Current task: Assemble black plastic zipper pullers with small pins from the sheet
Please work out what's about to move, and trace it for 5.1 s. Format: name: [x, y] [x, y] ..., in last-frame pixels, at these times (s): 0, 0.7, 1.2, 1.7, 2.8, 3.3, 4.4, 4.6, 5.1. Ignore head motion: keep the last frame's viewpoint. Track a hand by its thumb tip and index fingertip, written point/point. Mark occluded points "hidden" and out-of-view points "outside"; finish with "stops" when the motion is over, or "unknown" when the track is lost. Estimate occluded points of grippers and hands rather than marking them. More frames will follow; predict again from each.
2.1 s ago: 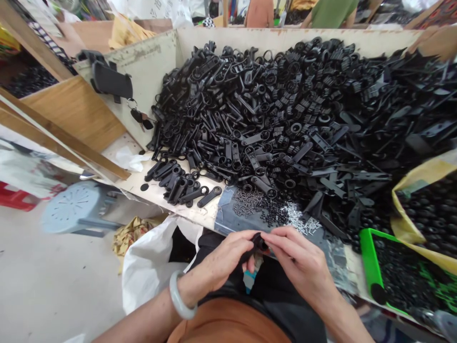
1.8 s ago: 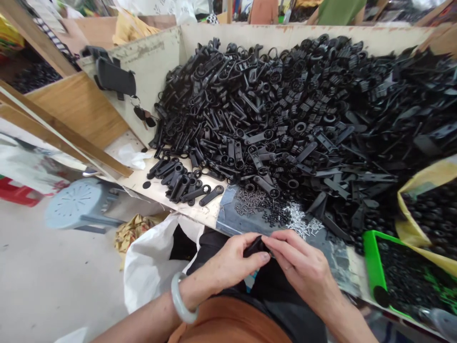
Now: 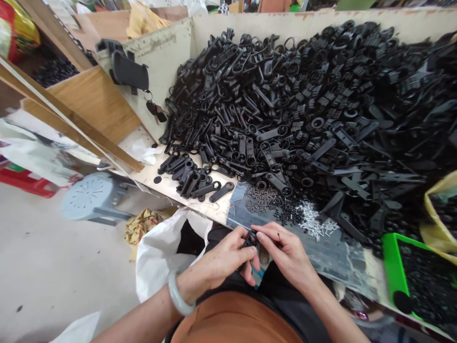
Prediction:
black plastic ring-ended lever: [251, 239] [247, 232] [261, 212] [248, 210] [248, 220] [250, 222] [261, 236] stops
thin metal rod tool: [278, 235] hidden hidden hidden hidden [308, 234] hidden hidden hidden
small metal pin: hidden hidden hidden [279, 214] [267, 219] [270, 226] [265, 235] hidden hidden
left hand: [261, 249]/[257, 245] [261, 240]/[255, 237] [255, 215]/[257, 218] [270, 207]/[260, 213] [270, 218]/[258, 229] [274, 222]/[263, 230] [271, 264]/[267, 242] [268, 260]/[269, 243] [270, 246]/[267, 241]
right hand: [259, 234]/[249, 229] [272, 231]/[265, 222] [278, 213]/[273, 216] [284, 212]/[276, 214] [270, 219]/[268, 221] [271, 230]/[269, 224] [269, 240]/[264, 234] [269, 239]/[266, 236] [271, 240]/[265, 242]

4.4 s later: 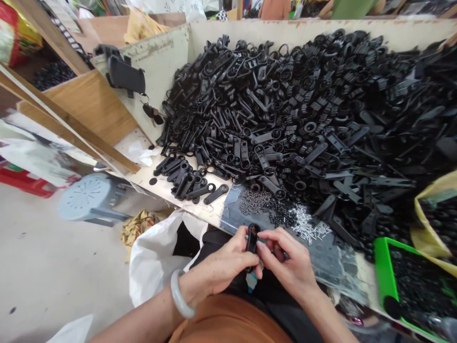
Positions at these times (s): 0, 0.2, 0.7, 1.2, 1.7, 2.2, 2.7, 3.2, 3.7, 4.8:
black plastic ring-ended lever: [252, 239] [251, 239] [252, 237] [249, 231] [249, 230] [249, 230] [248, 229] [246, 227] stops
thin metal rod tool: hidden hidden hidden hidden [271, 231] [256, 237] [255, 238] [255, 236] stops
left hand: [260, 267]/[257, 246] [258, 263]/[259, 246] [260, 249]/[258, 245] [257, 237]/[257, 237] [258, 234]/[256, 237] [258, 234]/[256, 237] [257, 232]/[254, 235] [257, 228]/[253, 231] stops
right hand: [260, 243]/[256, 238] [260, 242]/[257, 240] [262, 244]/[256, 245] [275, 247]/[266, 232] [277, 242]/[274, 229] [273, 245]/[258, 236] [274, 247]/[256, 235] [273, 243]/[255, 233] [274, 248]/[257, 232] [277, 248]/[257, 231]

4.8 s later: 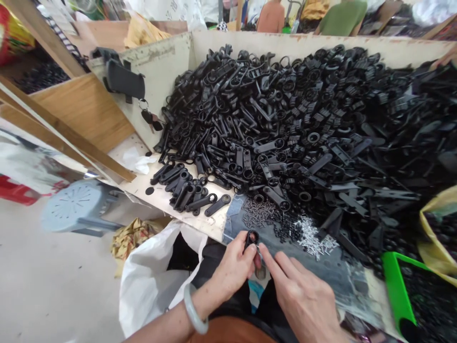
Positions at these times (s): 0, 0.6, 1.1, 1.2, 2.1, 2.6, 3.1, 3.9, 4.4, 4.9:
black plastic ring-ended lever: [251, 240] [249, 240] [252, 241] [252, 241] [251, 242] [251, 241] [252, 241] [255, 244] [263, 239] [236, 227]
left hand: [260, 243]/[257, 247] [260, 241]/[258, 246] [258, 243]/[257, 250] [258, 244]/[257, 249] [257, 244]/[257, 248] [259, 242]/[257, 249] [261, 243]/[256, 249] [259, 249]/[260, 254] [260, 249]/[265, 236] [250, 223]/[250, 220]
right hand: [286, 267]/[263, 247] [279, 266]/[261, 247] [286, 268]/[264, 248] [285, 269]/[264, 248] [281, 270]/[263, 247] [281, 272]/[262, 248] [284, 271]/[262, 247] [278, 267]/[264, 262] [291, 275]/[265, 247] unknown

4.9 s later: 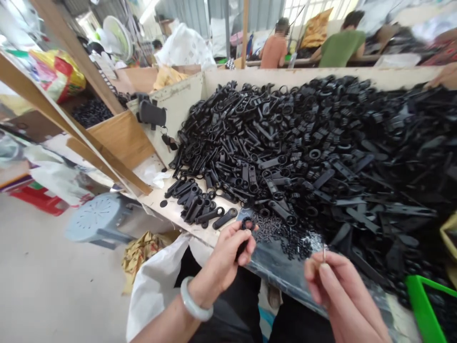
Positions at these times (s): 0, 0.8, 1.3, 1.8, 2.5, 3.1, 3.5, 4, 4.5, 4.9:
black plastic ring-ended lever: [244, 237] [247, 244] [247, 239] [257, 236] [258, 236] [262, 235] [267, 237] [269, 245] [274, 253] [274, 259]
second black plastic ring-ended lever: hidden hidden hidden [319, 227] [275, 256] [270, 250] [270, 248] [267, 247] [271, 255] [271, 260]
thin metal rod tool: hidden [329, 258] [344, 210] [352, 227] [307, 266] [311, 275] [304, 278] [294, 241] [301, 250] [301, 262]
left hand: [257, 234]/[258, 231] [257, 236]/[258, 236] [257, 233]/[256, 233] [257, 232]/[262, 224] [265, 240]/[264, 233] [273, 239]/[272, 235] [273, 240]/[274, 237] [273, 249]/[277, 250] [275, 261]/[282, 251] [271, 266]/[281, 259]

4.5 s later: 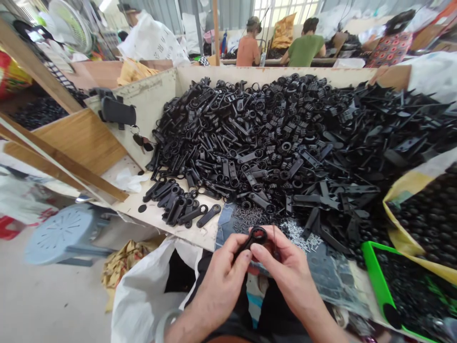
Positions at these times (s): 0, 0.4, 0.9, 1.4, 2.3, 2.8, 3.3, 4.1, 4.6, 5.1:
black plastic ring-ended lever: [251, 243] [252, 249] [249, 255] [251, 260] [255, 260] [254, 265] [247, 251] [245, 248] [249, 255] [247, 262]
second black plastic ring-ended lever: [249, 245] [249, 250] [247, 256] [248, 261] [253, 261] [252, 266] [246, 253] [245, 250] [250, 257] [247, 263]
thin metal rod tool: [274, 235] [275, 247] [276, 254] [269, 260] [279, 252] [279, 260] [275, 248] [271, 248] [271, 254] [267, 263]
left hand: [252, 250]/[259, 240] [249, 256]/[258, 247] [247, 259]/[254, 249] [249, 265]/[260, 255] [254, 274]/[267, 255] [252, 282]/[263, 269] [248, 266]/[255, 253] [242, 256]/[232, 237] [255, 270]/[253, 243] [255, 272]/[257, 256]
right hand: [253, 243]/[250, 240] [248, 251]/[244, 241] [247, 254]/[243, 245] [247, 261]/[241, 247] [253, 264]/[245, 250] [250, 267]/[244, 255] [245, 257]/[241, 241] [244, 254]/[240, 245] [247, 259]/[243, 257] [241, 270]/[242, 271]

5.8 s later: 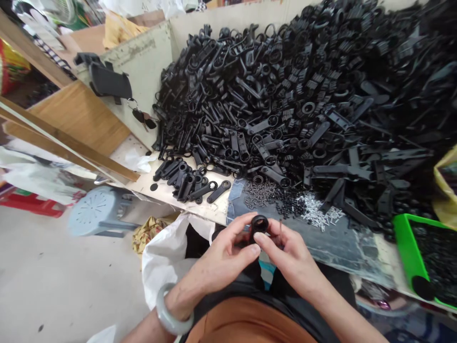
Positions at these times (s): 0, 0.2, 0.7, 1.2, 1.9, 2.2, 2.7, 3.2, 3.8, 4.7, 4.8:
black plastic ring-ended lever: [258, 229] [254, 232] [248, 233] [262, 211] [261, 212] [260, 215] [260, 220] [260, 228] [254, 227] [260, 237] [259, 239]
second black plastic ring-ended lever: [258, 230] [254, 233] [248, 235] [263, 213] [261, 215] [259, 218] [259, 223] [260, 230] [254, 229] [260, 239] [260, 241]
thin metal rod tool: [280, 229] [274, 228] [262, 227] [292, 205] [285, 209] [285, 208] [288, 216] [283, 223] [275, 226] [280, 232] [279, 234]
left hand: [263, 246]/[265, 218] [264, 245]/[265, 218] [264, 240]/[262, 235] [258, 223]/[257, 202] [267, 223]/[266, 205] [267, 226]/[266, 207] [269, 235]/[267, 213] [271, 241]/[269, 224] [266, 234]/[260, 228] [269, 251]/[274, 228] [270, 251]/[273, 228]
right hand: [254, 234]/[252, 236] [253, 238]/[248, 240] [244, 239]/[244, 244] [260, 212]/[254, 211] [258, 215]/[253, 222] [258, 219]/[252, 223] [258, 225]/[252, 231] [257, 229]/[251, 232] [248, 234]/[255, 243] [258, 244]/[255, 244] [257, 245]/[255, 245]

